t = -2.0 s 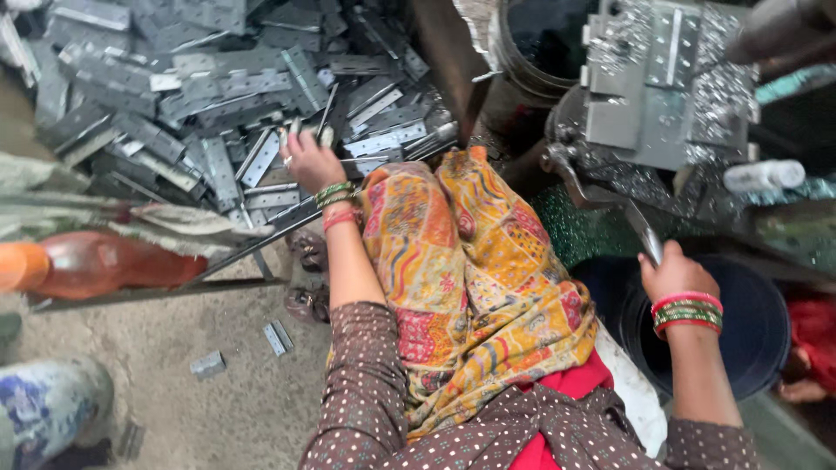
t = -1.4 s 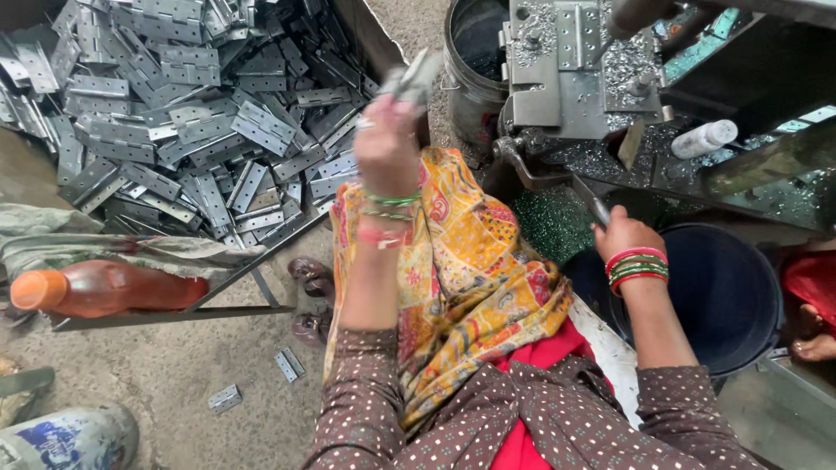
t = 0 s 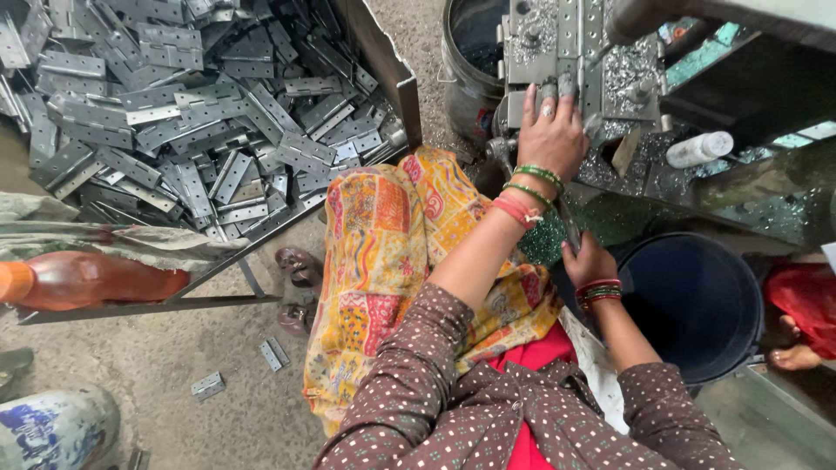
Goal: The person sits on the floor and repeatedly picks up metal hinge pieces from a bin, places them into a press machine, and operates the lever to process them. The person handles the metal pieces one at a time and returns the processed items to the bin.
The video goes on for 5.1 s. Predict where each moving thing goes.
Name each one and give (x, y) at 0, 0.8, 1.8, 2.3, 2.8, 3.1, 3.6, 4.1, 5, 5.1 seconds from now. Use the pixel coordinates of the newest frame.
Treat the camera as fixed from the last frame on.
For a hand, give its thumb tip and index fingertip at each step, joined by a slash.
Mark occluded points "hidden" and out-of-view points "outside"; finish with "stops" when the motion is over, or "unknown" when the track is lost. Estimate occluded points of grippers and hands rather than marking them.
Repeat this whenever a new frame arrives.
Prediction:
metal press lever: (563, 213) (564, 196) (566, 202) (571, 192) (565, 201) (565, 205) (574, 188) (580, 186) (574, 198) (572, 193)
steel hinge: (579, 86) (573, 74) (579, 50) (577, 39) (575, 44) (581, 31) (583, 40) hidden hidden hidden
steel hinge: hidden hidden hidden hidden hidden hidden hidden (602, 98) (574, 95) (578, 96)
left hand: (579, 132)/(569, 108) (570, 125)/(564, 109) (570, 114)/(566, 100) (568, 99)/(568, 92) (572, 96)/(567, 92) (572, 91)/(568, 89) (575, 125)/(566, 126) (605, 131)/(605, 119) (586, 145)/(573, 119) (582, 141)/(569, 119)
right hand: (561, 242)/(578, 241) (570, 238)/(594, 236) (566, 238)/(590, 241) (574, 241)/(597, 237) (561, 243)/(587, 237) (560, 239)/(588, 237) (581, 231)/(604, 223) (590, 221)/(608, 216) (583, 232)/(603, 222) (582, 231)/(602, 221)

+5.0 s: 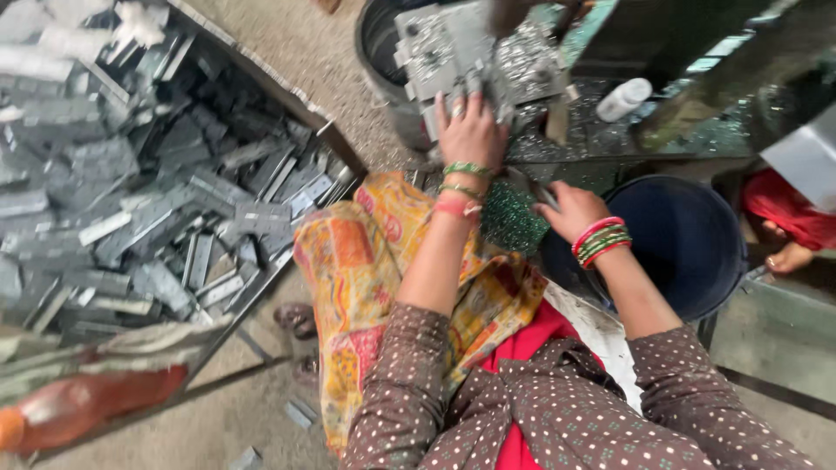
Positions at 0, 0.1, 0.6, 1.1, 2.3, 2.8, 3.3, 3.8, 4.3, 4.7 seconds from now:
metal press lever: (517, 178) (514, 174) (514, 193) (517, 183) (500, 187) (501, 191) (496, 182) (501, 183) (499, 184) (517, 176)
steel hinge: (478, 86) (482, 86) (473, 85) (475, 75) (480, 80) (478, 74) (469, 62) (473, 61) (471, 62) (469, 50)
left hand: (506, 128)/(486, 107) (501, 125)/(483, 109) (496, 124)/(477, 104) (493, 125)/(476, 106) (485, 125)/(470, 107) (481, 113)/(467, 100) (475, 113)/(464, 102) (477, 115)/(467, 104) (476, 115)/(466, 108) (488, 103)/(477, 97)
right hand: (535, 208)/(551, 192) (533, 207)/(551, 192) (526, 224)/(546, 221) (527, 225)/(549, 213) (520, 228)/(533, 218) (522, 236)/(532, 229) (520, 221)/(538, 212) (522, 222)/(541, 214) (522, 221)/(541, 214) (531, 216)/(552, 208)

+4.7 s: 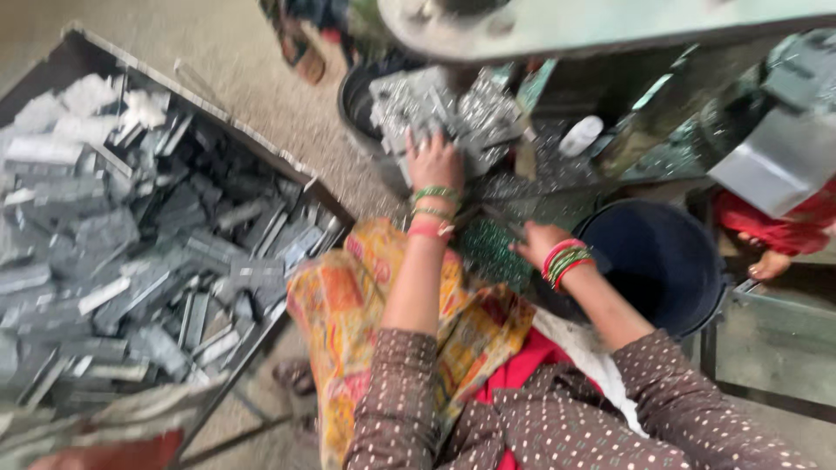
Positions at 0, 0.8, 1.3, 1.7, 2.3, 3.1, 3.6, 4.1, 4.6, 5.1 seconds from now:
steel hinge: (434, 112) (440, 112) (436, 108) (434, 108) (426, 97) (429, 112) stops
steel hinge: hidden hidden hidden hidden hidden hidden hidden hidden (235, 272) (435, 171)
left hand: (457, 154)/(447, 150) (453, 152)/(446, 147) (448, 150)/(442, 147) (447, 147)/(440, 147) (442, 136)/(437, 135) (269, 232)/(252, 231) (259, 289)/(225, 280) (252, 266)/(250, 257) (245, 265)/(244, 256) (459, 202)/(460, 194)
right hand: (512, 250)/(530, 241) (515, 256)/(533, 249) (517, 258)/(538, 249) (509, 264)/(524, 251) (510, 249)/(525, 243) (511, 258)/(533, 242) (526, 254)/(548, 240) (511, 256)/(531, 241) stops

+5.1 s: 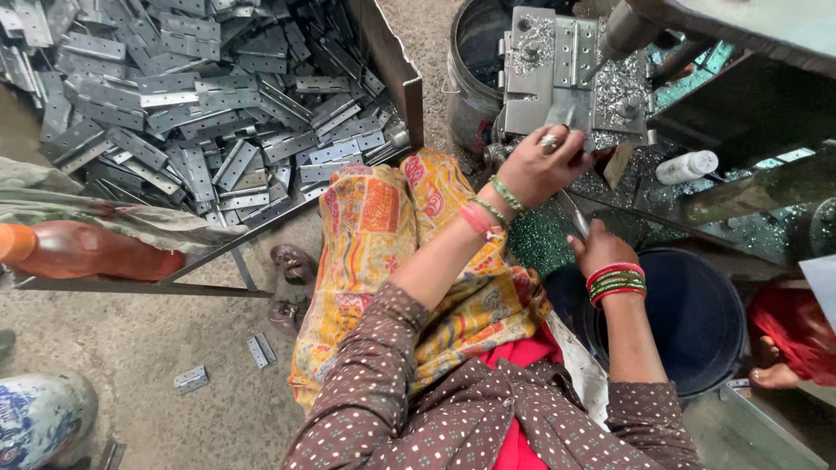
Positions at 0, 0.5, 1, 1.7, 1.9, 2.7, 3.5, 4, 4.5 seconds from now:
metal press lever: (563, 196) (564, 198) (565, 201) (568, 205) (560, 224) (560, 222) (558, 219) (565, 205) (560, 205)
steel hinge: (567, 115) (571, 108) (569, 100) (573, 89) (573, 87) (576, 71) (574, 66) hidden hidden
steel hinge: hidden hidden hidden hidden hidden hidden hidden (576, 156) (564, 118)
left hand: (571, 158)/(579, 149) (562, 139)/(558, 119) (573, 142)/(557, 113) (575, 129)/(561, 107) (567, 120)/(562, 103) (560, 113)/(558, 104) (564, 99)/(562, 95) (561, 171)/(566, 156) (551, 130)/(556, 112)
right hand: (569, 236)/(595, 234) (570, 241)/(597, 236) (569, 239)/(597, 239) (572, 253)/(595, 251) (560, 250)/(579, 250) (556, 250)/(571, 251) (555, 250)/(574, 253) (584, 222)/(606, 210) (581, 227)/(597, 219)

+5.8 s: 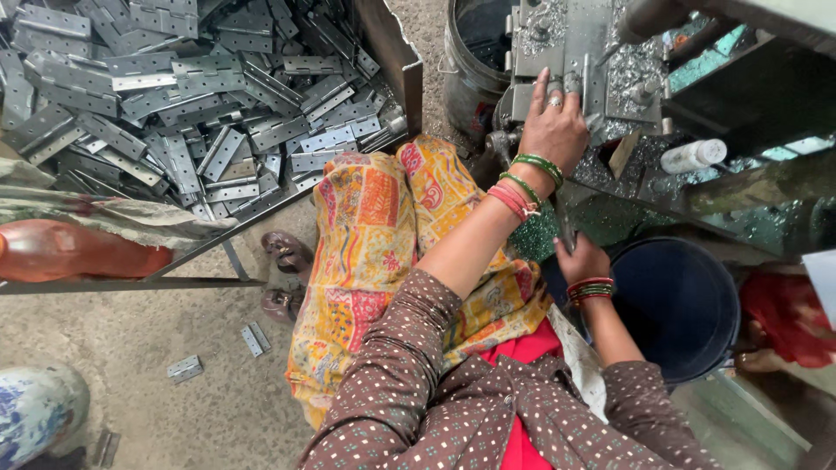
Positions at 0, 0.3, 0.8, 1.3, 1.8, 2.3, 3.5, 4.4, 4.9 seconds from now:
metal press lever: (560, 211) (567, 209) (562, 209) (564, 215) (573, 194) (565, 210) (570, 188) (572, 193) (575, 195)
steel hinge: (584, 86) (587, 85) (589, 66) (593, 55) (589, 38) (588, 33) (588, 33) (588, 33) (590, 25)
steel hinge: hidden hidden hidden hidden hidden hidden (350, 93) (562, 101) (587, 90)
left hand: (577, 117)/(569, 99) (576, 119)/(572, 96) (574, 120)/(568, 98) (583, 101)/(576, 88) (576, 101)/(574, 93) (560, 119)/(561, 101) (356, 102)/(366, 88) (561, 140)/(551, 105) (583, 127)/(577, 98)
right hand: (559, 238)/(576, 240) (560, 241)/(581, 235) (556, 241)/(570, 240) (564, 241)/(584, 243) (571, 241)/(598, 241) (555, 237)/(575, 241) (575, 231)/(599, 234) stops

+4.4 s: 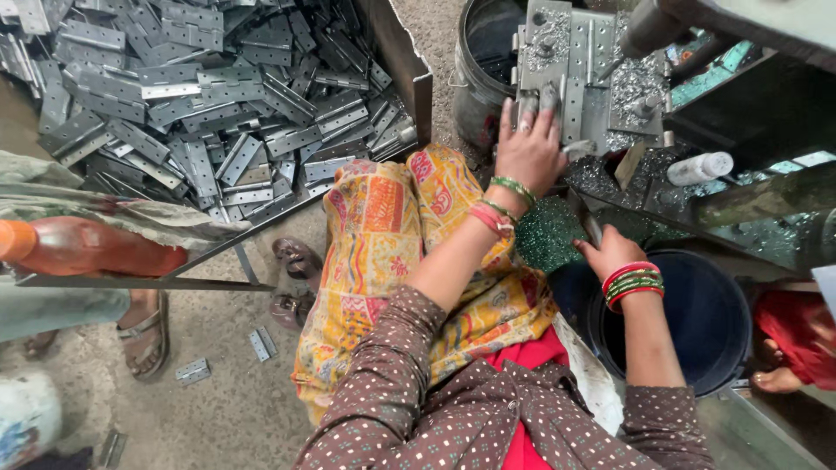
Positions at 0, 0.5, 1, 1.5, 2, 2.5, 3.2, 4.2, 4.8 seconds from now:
steel hinge: (564, 112) (589, 102) (588, 98) (588, 97) hidden hidden hidden hidden hidden
left hand: (564, 149)/(554, 117) (585, 137)/(580, 110) (581, 129)/(578, 112) (577, 121)/(574, 104) (557, 81)/(563, 55) (568, 62)/(583, 41) (570, 50)/(574, 48) (568, 48)/(572, 45) (563, 42)/(565, 43)
right hand: (576, 243)/(603, 242) (577, 241)/(606, 243) (567, 247)/(585, 249) (572, 247)/(595, 249) (570, 250)/(591, 248) (575, 249)/(600, 251) stops

